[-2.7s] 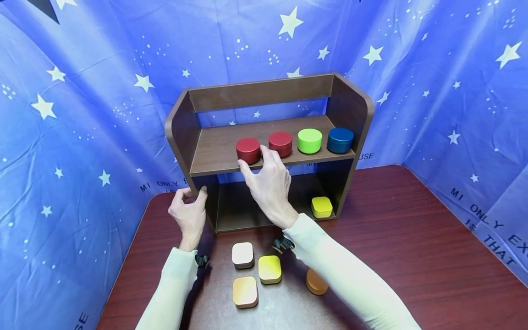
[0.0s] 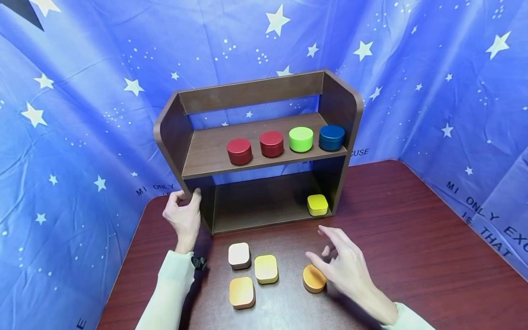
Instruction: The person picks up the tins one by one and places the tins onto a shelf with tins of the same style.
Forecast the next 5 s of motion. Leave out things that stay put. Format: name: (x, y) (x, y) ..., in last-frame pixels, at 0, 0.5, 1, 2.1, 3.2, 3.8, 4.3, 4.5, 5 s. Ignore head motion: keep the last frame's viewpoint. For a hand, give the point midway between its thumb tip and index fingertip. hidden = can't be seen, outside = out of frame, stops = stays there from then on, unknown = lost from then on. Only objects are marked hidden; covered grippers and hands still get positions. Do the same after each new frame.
round orange tin: (314, 279) (314, 279) (314, 279) (314, 279) (313, 278) (313, 278) (313, 278) (311, 276) (305, 266)
right hand: (317, 243) (329, 259) (328, 270) (321, 277) (317, 282) (317, 282) (317, 283) (316, 281) (309, 271)

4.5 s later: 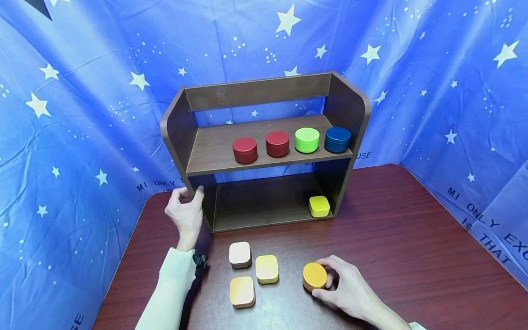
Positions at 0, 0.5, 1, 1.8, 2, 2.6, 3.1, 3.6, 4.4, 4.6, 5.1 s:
round orange tin: (314, 277) (309, 266) (295, 249) (255, 227) (244, 217) (217, 185) (203, 164) (203, 160) (204, 155) stops
right hand: (318, 282) (312, 271) (297, 254) (257, 232) (246, 220) (218, 187) (204, 166) (203, 160) (206, 153) (208, 153) (212, 159)

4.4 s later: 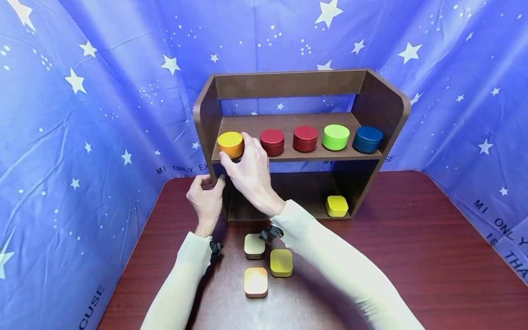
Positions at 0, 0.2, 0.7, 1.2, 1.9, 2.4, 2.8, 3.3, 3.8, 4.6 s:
right hand: (234, 144) (236, 143) (239, 149) (241, 159) (252, 170) (274, 197) (287, 224) (292, 249) (291, 261) (288, 264)

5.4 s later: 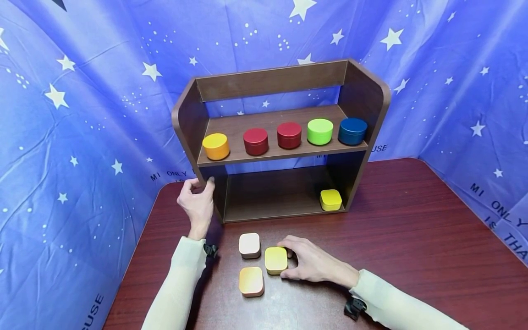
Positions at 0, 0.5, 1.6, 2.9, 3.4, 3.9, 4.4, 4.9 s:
square yellow tin: (276, 260) (278, 258) (294, 212) (300, 204) stops
right hand: (282, 264) (283, 262) (300, 216) (305, 208) (306, 209) stops

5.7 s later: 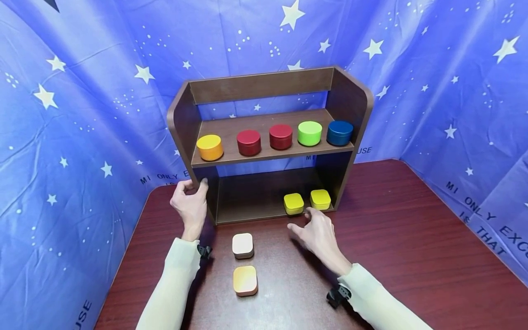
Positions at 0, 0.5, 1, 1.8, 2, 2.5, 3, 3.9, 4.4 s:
right hand: (301, 219) (291, 238) (279, 256) (265, 273) (261, 274) (256, 277) (252, 282) stops

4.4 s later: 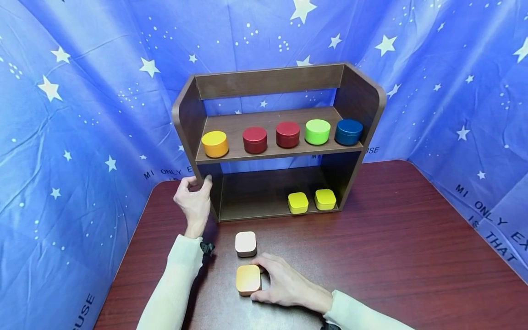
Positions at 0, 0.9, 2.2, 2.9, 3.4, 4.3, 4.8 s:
square orange tin: (248, 280) (269, 259) (270, 220) (270, 210) (269, 207) (267, 206) (266, 204)
right hand: (253, 284) (274, 265) (274, 226) (273, 216) stops

